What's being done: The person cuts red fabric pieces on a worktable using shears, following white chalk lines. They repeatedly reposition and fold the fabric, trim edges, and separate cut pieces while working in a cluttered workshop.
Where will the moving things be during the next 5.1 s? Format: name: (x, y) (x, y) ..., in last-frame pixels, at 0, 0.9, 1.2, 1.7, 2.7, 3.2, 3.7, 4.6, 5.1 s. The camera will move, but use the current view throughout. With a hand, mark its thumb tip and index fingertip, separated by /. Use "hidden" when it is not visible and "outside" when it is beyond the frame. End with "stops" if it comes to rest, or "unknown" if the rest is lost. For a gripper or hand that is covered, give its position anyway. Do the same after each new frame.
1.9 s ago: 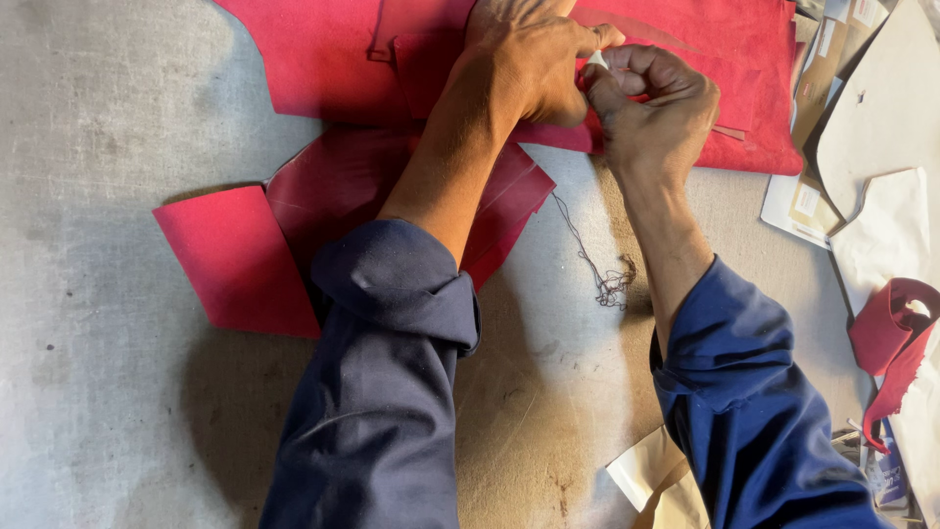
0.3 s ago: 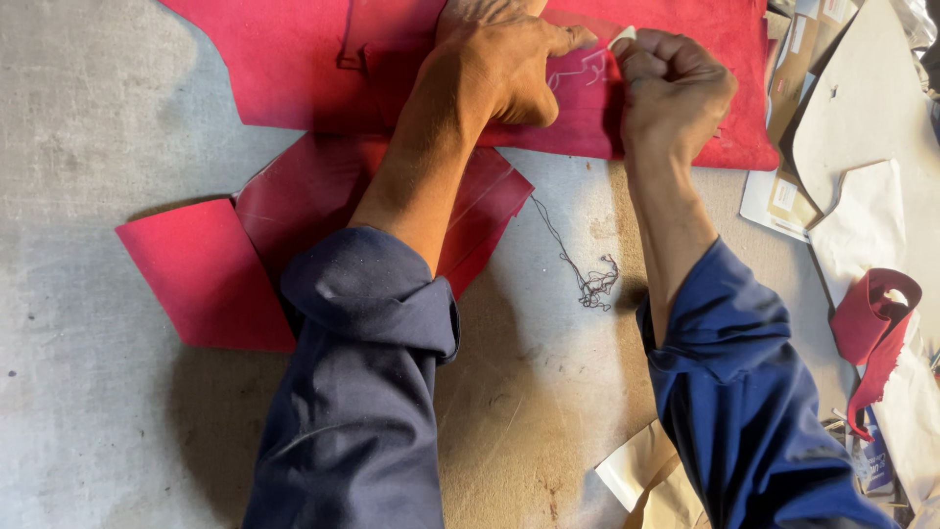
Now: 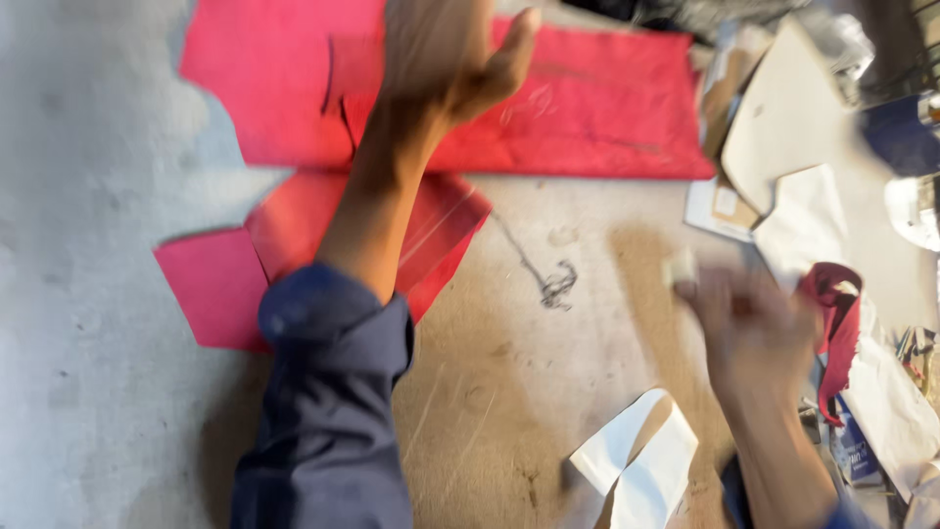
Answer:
white tailor's chalk: (680, 270) (790, 499) (777, 510) stops
white paper pattern piece: (643, 470) (643, 470) (585, 490) (640, 406) hidden hidden hidden hidden outside
left hand: (521, 13)/outside outside outside outside outside outside unknown
right hand: (690, 288)/(701, 283) (760, 500)/(785, 481) (625, 476)/(686, 407) (666, 428)/(688, 383) outside outside outside outside outside

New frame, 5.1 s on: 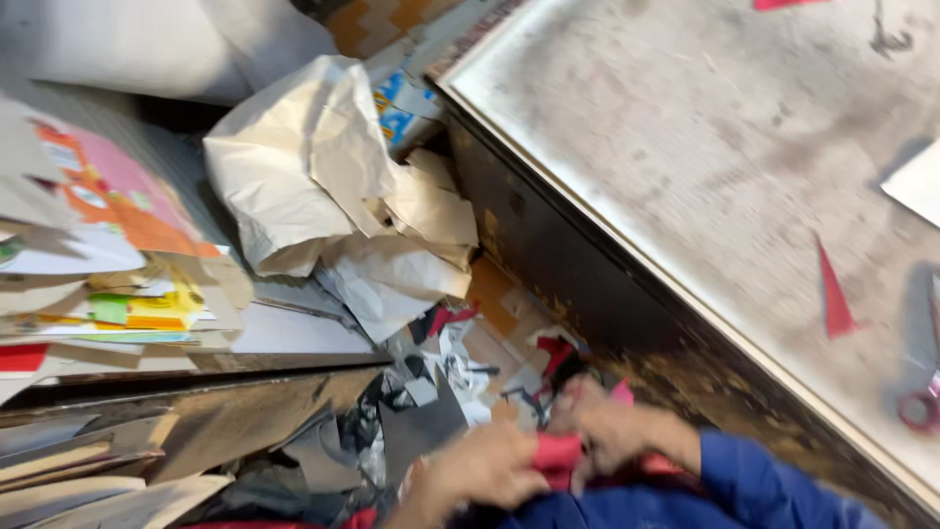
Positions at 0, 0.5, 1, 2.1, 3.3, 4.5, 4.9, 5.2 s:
large irregular red leather hide: (566, 456) (742, 150) (740, 166) (740, 200) (724, 190) (693, 158) (672, 117) (714, 134)
long pink-red cut leather panel: (786, 4) (786, 4) (786, 4) (786, 4) (786, 4) outside (847, 113) (845, 242)
left hand: (537, 480)/(562, 447) (478, 114)/(467, 83) (549, 26)/(523, 13) (598, 114)/(601, 65) (573, 85)/(543, 45) (590, 89)/(565, 41) (723, 166)/(709, 140) (716, 235)/(739, 196)
right hand: (578, 488)/(553, 444) (881, 190)/(879, 158) (837, 259)/(867, 296) (858, 338)/(908, 354) (703, 72)/(720, 68) outside (904, 48)/(892, 37) (901, 182)/(898, 163)

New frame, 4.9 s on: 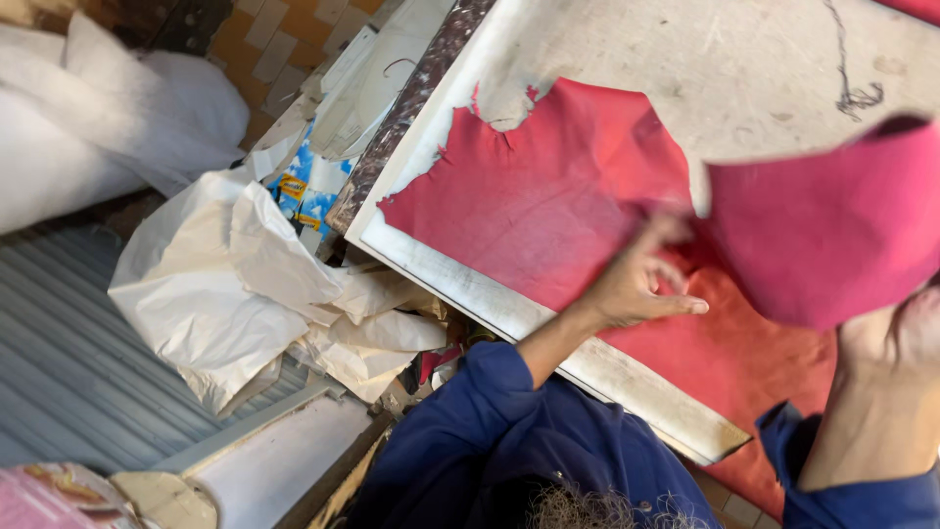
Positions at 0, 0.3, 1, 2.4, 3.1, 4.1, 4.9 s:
large irregular red leather hide: (624, 235) (674, 259) (683, 262) stops
long pink-red cut leather panel: (822, 228) (839, 389) (645, 314) (653, 337) (821, 360) (611, 281) (590, 287)
left hand: (692, 311)/(669, 254) (694, 396)/(713, 340) (508, 253)/(529, 218) (537, 283)/(525, 239) (627, 375)/(628, 343) (442, 205)/(428, 162) (435, 205)/(421, 165)
right hand: (894, 229)/(878, 202) (899, 394)/(892, 353) (797, 413)/(839, 412) (775, 410)/(825, 412) (927, 333)/outside (725, 375)/(760, 388) (729, 390)/(761, 392)

